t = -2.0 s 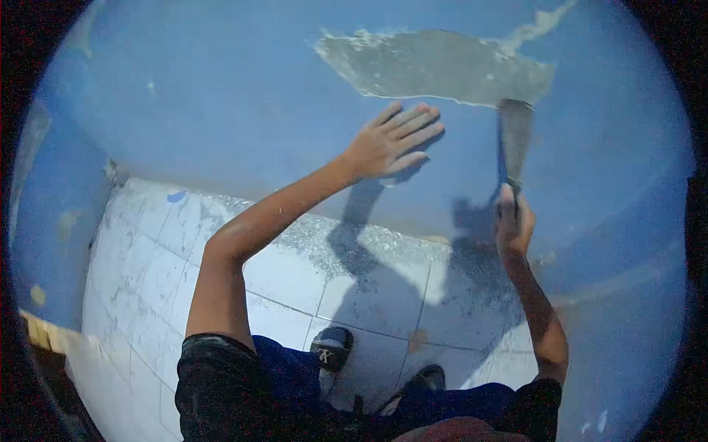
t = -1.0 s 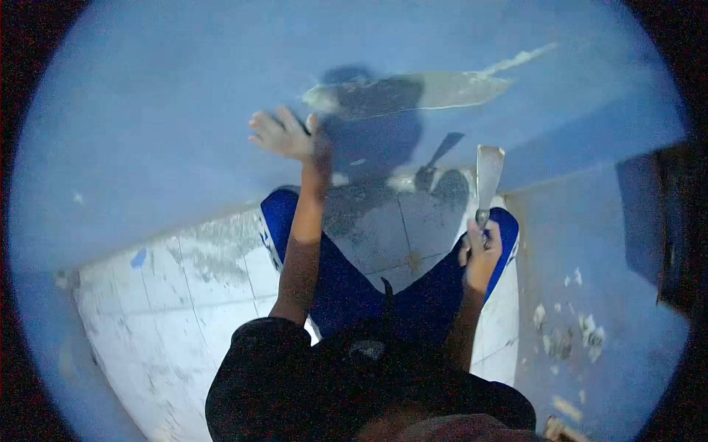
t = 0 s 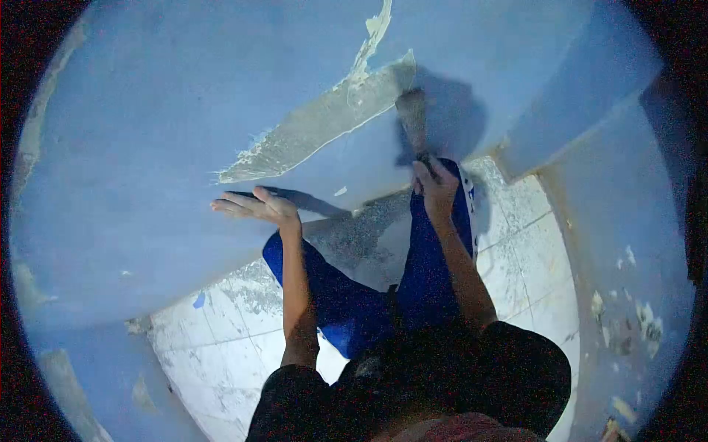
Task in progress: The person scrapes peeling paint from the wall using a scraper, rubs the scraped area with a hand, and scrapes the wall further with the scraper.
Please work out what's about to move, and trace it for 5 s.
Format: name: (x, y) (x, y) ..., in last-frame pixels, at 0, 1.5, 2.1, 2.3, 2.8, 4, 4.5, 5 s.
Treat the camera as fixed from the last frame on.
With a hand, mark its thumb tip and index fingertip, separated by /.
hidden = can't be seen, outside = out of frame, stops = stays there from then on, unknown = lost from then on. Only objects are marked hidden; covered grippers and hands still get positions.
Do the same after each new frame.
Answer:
metal paint scraper with black handle: (418, 138) (410, 146) (410, 140) (423, 119) (411, 142) (422, 125) (416, 145) (424, 123)
left hand: (257, 188)/(219, 192) (408, 114)/(424, 127) (409, 95)/(428, 115) (421, 79)/(438, 104) (410, 106)/(427, 129) (417, 82)/(435, 111) (418, 103)/(428, 126) (430, 83)/(435, 105)
right hand: (414, 166)/(416, 158) (409, 186)/(416, 163) (410, 180)/(416, 157) (423, 164)/(428, 139) (412, 184)/(417, 161) (422, 169)/(424, 147) (418, 179)/(423, 157) (420, 167)/(427, 143)

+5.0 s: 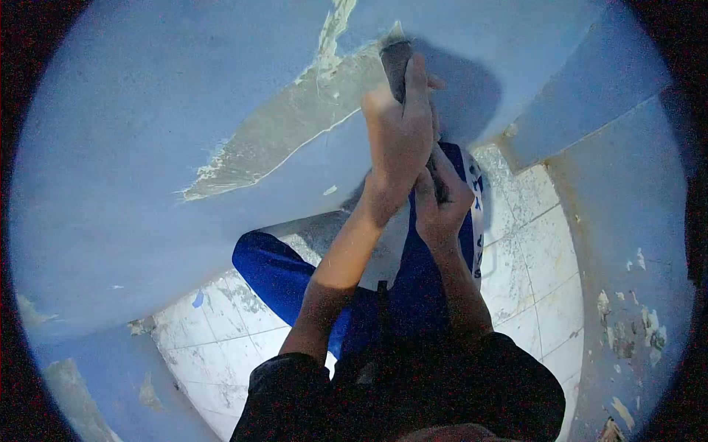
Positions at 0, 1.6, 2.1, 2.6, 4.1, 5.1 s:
metal paint scraper with black handle: (420, 116) hidden (426, 130) (431, 121) (433, 113) (426, 115)

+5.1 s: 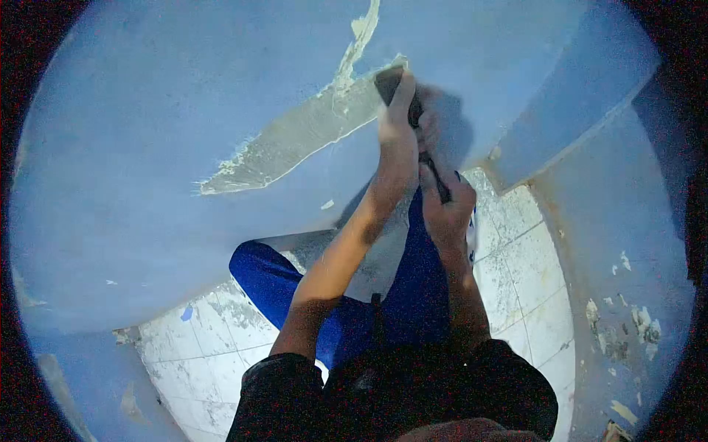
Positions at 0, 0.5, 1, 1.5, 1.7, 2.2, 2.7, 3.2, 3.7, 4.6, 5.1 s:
metal paint scraper with black handle: (417, 128) (414, 135) (410, 128) (417, 141) (414, 140) (417, 132) (403, 150) (429, 119) (421, 135) (413, 127) (415, 153)
left hand: (404, 79)/(430, 106) (406, 79)/(432, 104) (418, 102)/(434, 102) (362, 163)/(360, 121) (273, 168)/(252, 128) (243, 131)/(145, 135) (245, 137)/(154, 136) (250, 131)/(151, 133) (247, 131)/(148, 131) (252, 135)/(159, 126) (250, 135)/(159, 127)
right hand: (422, 173)/(427, 155) (423, 169)/(431, 147) (416, 165)/(423, 144) (409, 173)/(424, 151) (407, 176)/(420, 154) (411, 166)/(423, 143) (412, 165)/(425, 140) (420, 155)/(429, 132) (413, 170)/(425, 147) (409, 156)/(422, 130) (414, 180)/(406, 183)

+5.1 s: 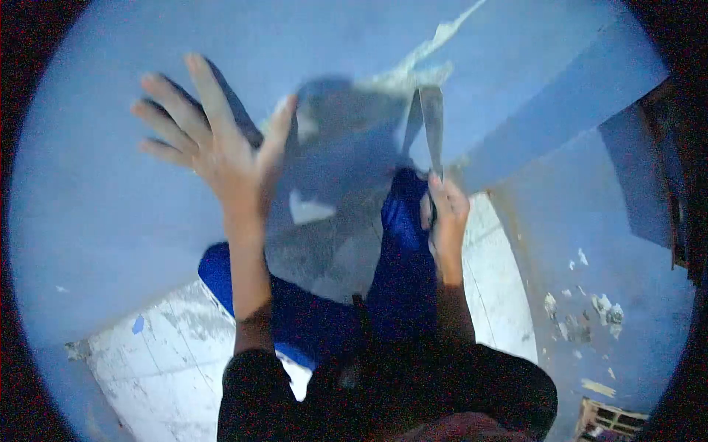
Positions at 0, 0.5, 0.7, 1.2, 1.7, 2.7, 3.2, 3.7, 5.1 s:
metal paint scraper with black handle: (435, 152) (417, 147) (416, 152) (414, 154) (407, 154) (429, 143) (361, 178) (240, 237) (282, 237)
right hand: (433, 177)/(422, 180) (420, 174)/(400, 188) (416, 176)/(401, 198) (411, 178)/(398, 203) (405, 175)/(391, 202) (450, 168)/(437, 177) (378, 207)/(380, 190) (253, 241)/(266, 261) (300, 225)/(303, 248)

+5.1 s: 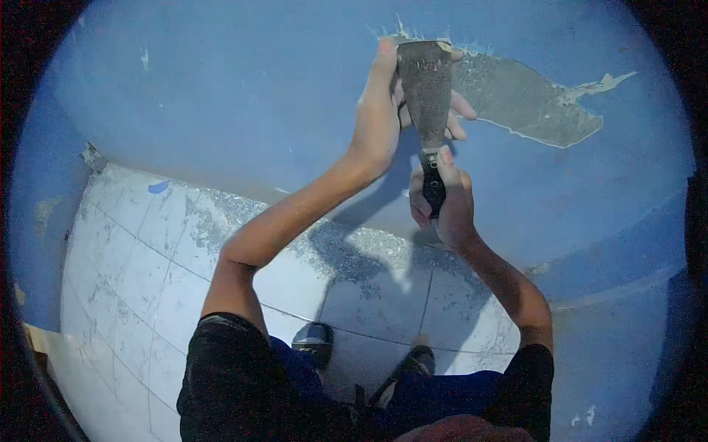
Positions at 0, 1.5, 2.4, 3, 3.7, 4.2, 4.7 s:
metal paint scraper with black handle: (431, 133) (421, 106) (425, 128) (427, 116) (421, 110) (421, 113) (422, 106)
left hand: (378, 38)/(461, 74) (387, 43)/(434, 88) (390, 69)/(431, 123) (389, 60)/(433, 117) (383, 50)/(429, 108) (386, 59)/(421, 117) (391, 55)/(420, 103)
right hand: (445, 148)/(418, 186) (427, 149)/(418, 176) (416, 203)/(418, 179) (436, 159)/(432, 183) (425, 161)/(421, 172) (428, 167)/(427, 167) (431, 165)/(431, 166)

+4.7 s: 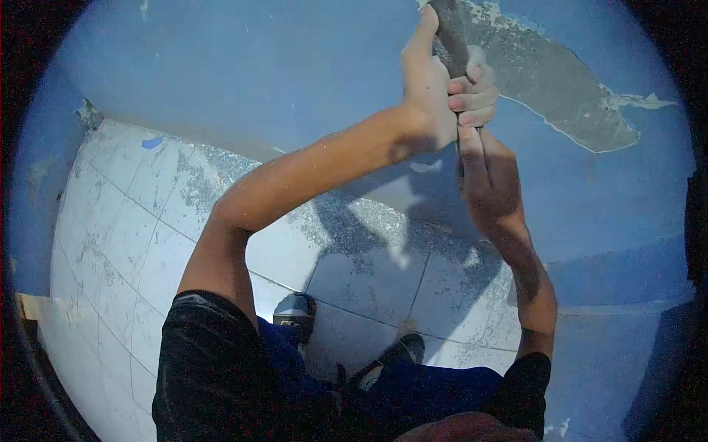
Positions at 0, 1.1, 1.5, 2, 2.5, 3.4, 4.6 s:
metal paint scraper with black handle: (459, 73) (520, 114) (501, 97) (490, 96) (476, 80) (490, 104) (468, 104)
left hand: (429, 10)/(460, 68) (417, 32)/(402, 4) (428, 73)/outside (422, 75)/outside (431, 81)/(396, 3) (408, 88)/(400, 26) (436, 35)/(486, 91)
right hand: (459, 143)/(457, 144) (533, 145)/(527, 125) (518, 135)/(519, 106) (506, 131)/(508, 100) (488, 125)/(492, 99) (486, 140)/(490, 148) (461, 149)/(469, 133)

